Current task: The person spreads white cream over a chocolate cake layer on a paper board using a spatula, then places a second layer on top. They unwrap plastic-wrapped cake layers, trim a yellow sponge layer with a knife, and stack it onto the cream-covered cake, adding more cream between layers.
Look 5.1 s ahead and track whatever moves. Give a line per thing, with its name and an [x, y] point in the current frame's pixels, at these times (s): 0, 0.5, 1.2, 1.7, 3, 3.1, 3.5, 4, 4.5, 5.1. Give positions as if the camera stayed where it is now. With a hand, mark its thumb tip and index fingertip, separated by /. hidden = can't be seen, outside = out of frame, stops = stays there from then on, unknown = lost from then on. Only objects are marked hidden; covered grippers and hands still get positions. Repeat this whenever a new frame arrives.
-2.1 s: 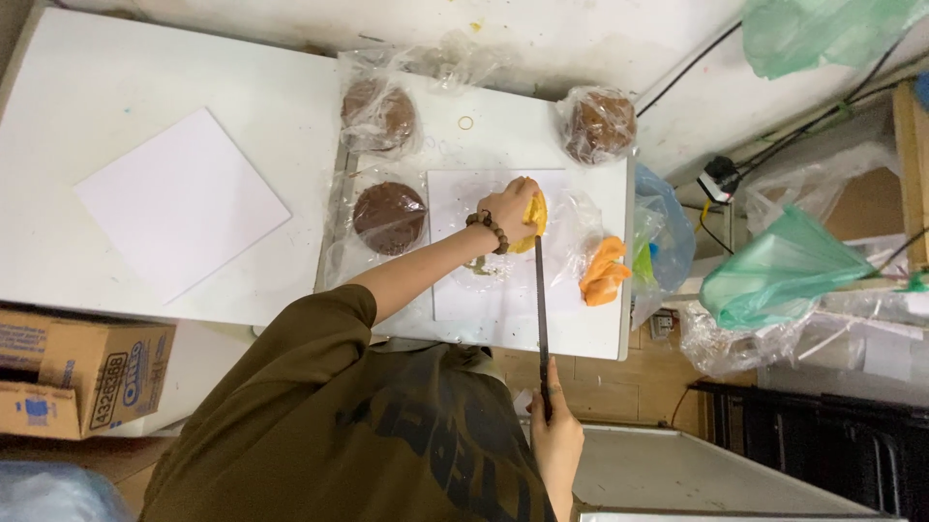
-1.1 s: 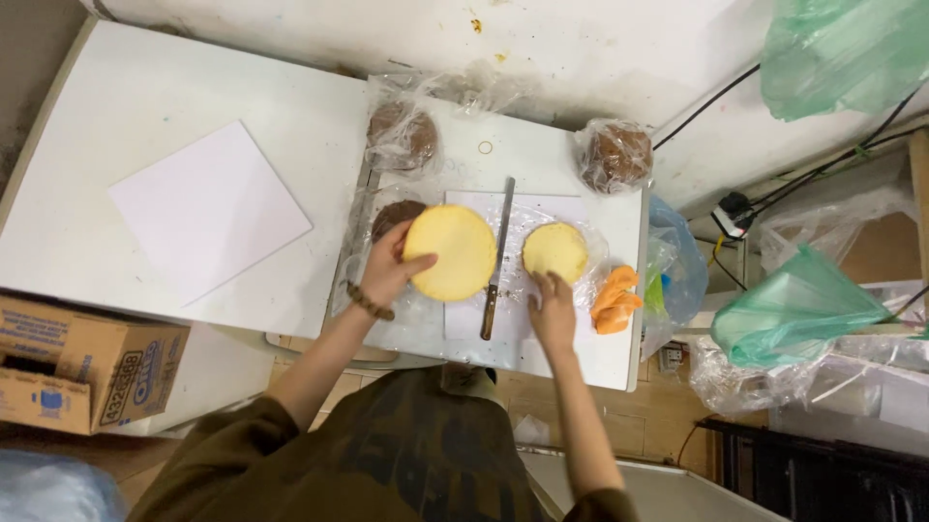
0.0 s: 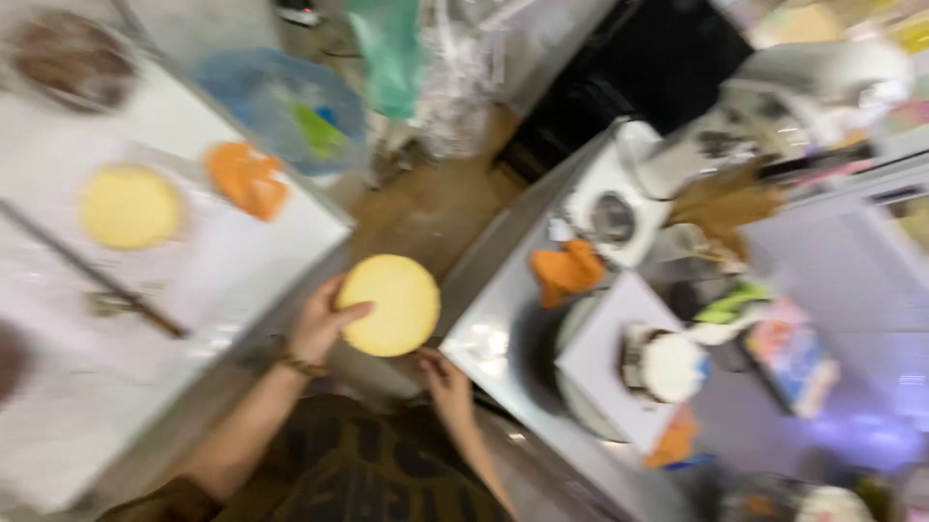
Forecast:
yellow sponge layer with golden-brown crust: [388, 304] [226, 347] [207, 352] [231, 328] [255, 252] stops
yellow sponge layer: [131, 206] [131, 206] [181, 141] [341, 182] [687, 385] [685, 386] [681, 388] [676, 370] [635, 355] [643, 361]
square white paper cake board: [624, 362] [624, 362] [624, 362] [624, 362] [624, 362] [624, 362] [624, 362] [626, 374] [639, 379] [671, 399]
cream-covered chocolate cake base: [660, 364] [660, 364] [660, 364] [660, 364] [660, 364] [660, 364] [660, 364] [664, 391] [668, 404] [687, 425]
round white cake turntable: [598, 370] [598, 370] [598, 370] [598, 370] [598, 370] [598, 370] [612, 394] [617, 400] [634, 406] [647, 412]
left hand: [365, 307]/[359, 280] [226, 354]/[202, 345] [214, 357]/[192, 348] [224, 331]/[205, 314] [627, 396]/[664, 373] [634, 420]/[678, 402] [631, 429]/[681, 416] [692, 356]/[705, 350] [647, 354]/[659, 326] [650, 358]/[655, 323]
right hand: [422, 364]/[416, 354] [300, 268]/[288, 249] [240, 147]/[225, 119] [382, 183]/[381, 164] [669, 448]/[685, 446] [648, 456]/[665, 453] [606, 452]/[639, 449] [597, 431]/[627, 427] [588, 436]/[644, 420] [594, 438]/[650, 418]

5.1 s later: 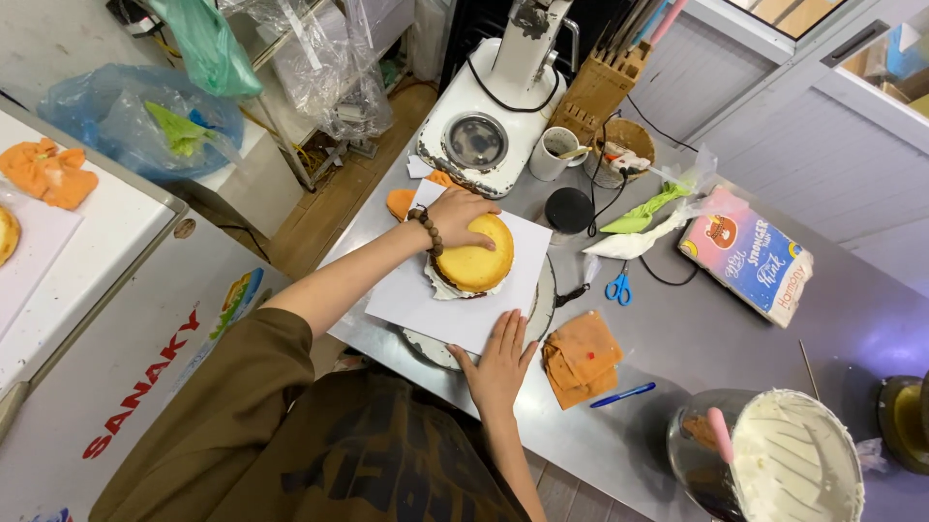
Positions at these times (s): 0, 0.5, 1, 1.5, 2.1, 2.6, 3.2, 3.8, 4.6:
pink-handled icing spatula: [723, 439] [723, 439] [723, 439] [723, 439] [723, 439] [692, 462] outside outside [784, 500]
square white paper cake board: [459, 268] [459, 268] [459, 268] [459, 268] [459, 268] [459, 268] [436, 265] [446, 273] [448, 279]
cream-covered chocolate cake base: [463, 286] [463, 286] [463, 286] [463, 286] [463, 286] [463, 286] [436, 282] [445, 293] [447, 295]
left hand: [492, 249]/[495, 213] [491, 249]/[498, 208] [489, 255]/[504, 205] [472, 275]/[485, 239] [525, 420]/[555, 387] [445, 438]/[467, 411] [355, 307]/[364, 312] [389, 332]/[392, 316] [386, 332]/[386, 322]
right hand: [450, 347]/[510, 313] [448, 349]/[510, 315] [450, 348]/[509, 312] [454, 349]/[509, 311] [674, 482]/[647, 434] [691, 446]/[683, 436] outside outside [792, 517]/[790, 518]

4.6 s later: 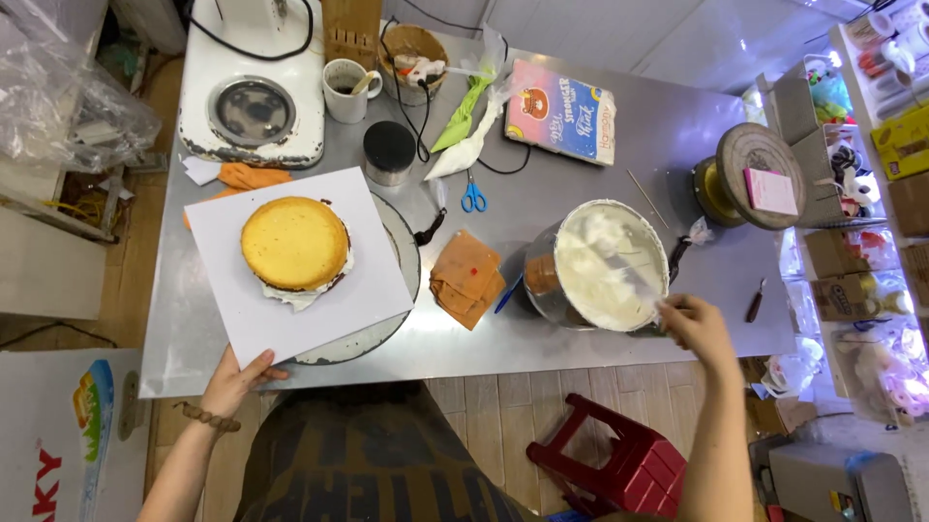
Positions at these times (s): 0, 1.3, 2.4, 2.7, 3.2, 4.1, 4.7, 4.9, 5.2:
pink-handled icing spatula: [653, 299] [394, 234] [385, 271] [391, 280] [517, 242] [657, 269] [385, 261] [390, 220] [382, 268]
square white paper cake board: [298, 267] [309, 261] [314, 264] [316, 263] [309, 253] [311, 247] [314, 266] stops
cream-covered chocolate cake base: [302, 284] [283, 267] [288, 275] [289, 273] [303, 275] [308, 267] [289, 274] stops
left hand: [269, 350]/[266, 339] [264, 303]/[258, 298] [265, 306]/[256, 297] [266, 306]/[258, 297] [261, 311]/[259, 304] [257, 302]/[258, 299] [263, 306]/[246, 299] [262, 304]/[249, 294] [257, 300]/[245, 291]
right hand: [661, 308]/[661, 309] [438, 253]/[421, 233] [423, 279]/[405, 262] [432, 289]/[410, 269] [567, 283]/[559, 267] [673, 287]/[667, 291] [431, 273]/[407, 255] [438, 248]/[419, 227] [425, 272]/[406, 256]

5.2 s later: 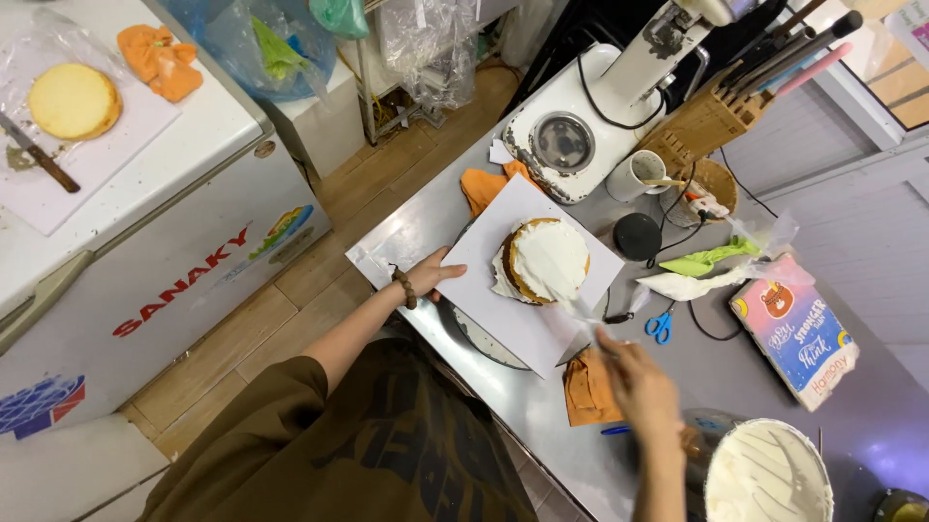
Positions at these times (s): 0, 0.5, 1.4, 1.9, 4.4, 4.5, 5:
yellow sponge layer with golden-brown crust: [74, 101] hidden hidden hidden [224, 32] [307, 71] [569, 224]
pink-handled icing spatula: [592, 326] [646, 338] outside outside hidden [661, 288] [696, 415]
square white paper cake board: [528, 276] [524, 276] [529, 281] [534, 262] [545, 258] stops
cream-covered chocolate cake base: [512, 270] [518, 284] [524, 293] [521, 276] [535, 253] stops
round white cake turntable: [520, 296] [521, 297] [529, 297] [531, 289] [534, 276] stops
left hand: [466, 265]/[455, 250] [458, 277]/[458, 265] [455, 273]/[453, 271] [458, 260]/[460, 257] [217, 35]/[222, 28] [296, 66]/[300, 59] [576, 204]/[579, 191]
right hand: [612, 355]/[608, 331] [657, 382]/[660, 355] outside outside [640, 319]/[643, 302] [635, 342]/[649, 326] [666, 452]/[687, 440]

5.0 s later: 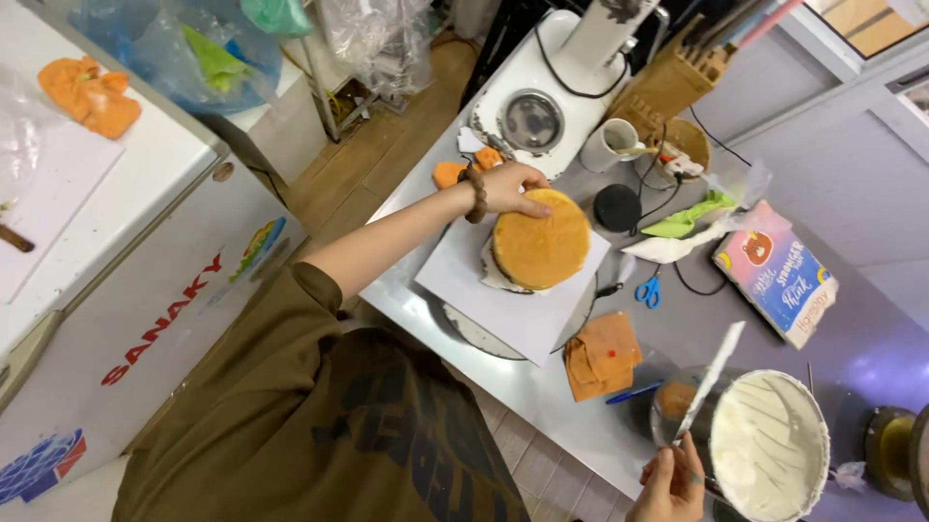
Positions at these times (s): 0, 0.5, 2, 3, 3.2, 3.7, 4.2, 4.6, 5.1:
yellow sponge layer with golden-brown crust: [541, 238] [552, 250] [556, 260] [548, 257] [552, 251] [524, 242] stops
pink-handled icing spatula: [694, 410] [645, 349] [618, 312] [615, 324] [657, 353] [685, 495] [575, 503] outside outside
square white paper cake board: [512, 270] [512, 270] [512, 270] [512, 270] [512, 270] [509, 266] [515, 253] [517, 258] [484, 247]
round white cake turntable: [511, 289] [511, 289] [511, 289] [511, 289] [511, 289] [499, 280] [505, 266] [507, 268] [477, 256]
left hand: [545, 212]/[547, 195] [565, 230]/[565, 206] [557, 236]/[579, 221] [550, 206]/[575, 172] [534, 253]/[553, 227] [450, 285]/[425, 229] [444, 290]/[433, 264] [461, 315]/[454, 291] [443, 317]/[436, 300]
right hand: [670, 452]/[689, 436] [629, 389]/[629, 382] [593, 317]/[602, 296] [573, 327]/[582, 318] [619, 356]/[615, 351] [648, 498]/[676, 496] [541, 520]/[585, 516] outside outside

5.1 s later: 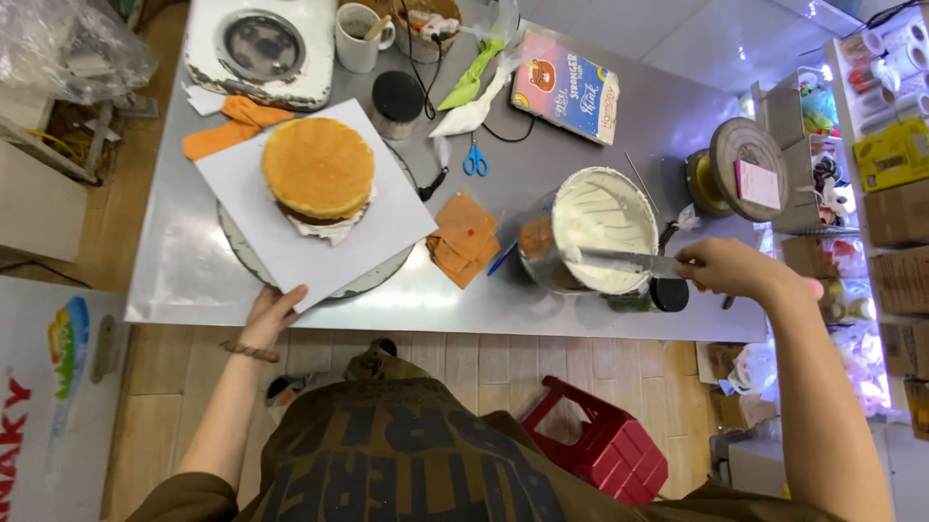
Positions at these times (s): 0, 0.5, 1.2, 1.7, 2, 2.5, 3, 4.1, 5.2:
pink-handled icing spatula: [671, 267] [653, 249] [506, 103] [257, 158] [258, 145] [247, 124] [300, 172] [297, 163] [309, 185]
square white paper cake board: [315, 204] [309, 205] [330, 192] [331, 195] [328, 194] [331, 196] [337, 200] [340, 200] [311, 194]
cream-covered chocolate cake base: [321, 215] [316, 218] [313, 203] [320, 206] [306, 197] [310, 203] [314, 200] [316, 198] [290, 199]
round white cake turntable: [315, 218] [309, 218] [339, 213] [345, 211] [342, 211] [341, 212] [337, 203] [333, 198] [310, 192]
left hand: [303, 288]/[294, 279] [304, 289]/[291, 286] [343, 277]/[337, 277] [340, 275]/[334, 263] [334, 275]/[333, 259] [331, 275]/[330, 260] [287, 249]/[290, 243] [260, 228]/[269, 223] [290, 259]/[272, 235]
right hand: [687, 275]/[684, 269] [657, 253]/[657, 248] [585, 122]/[542, 104] [277, 142]/[281, 141] [284, 133]/[273, 133] [264, 118]/[266, 121] [313, 158]/[320, 158] [304, 154]/[308, 162] [323, 164]/[321, 171]

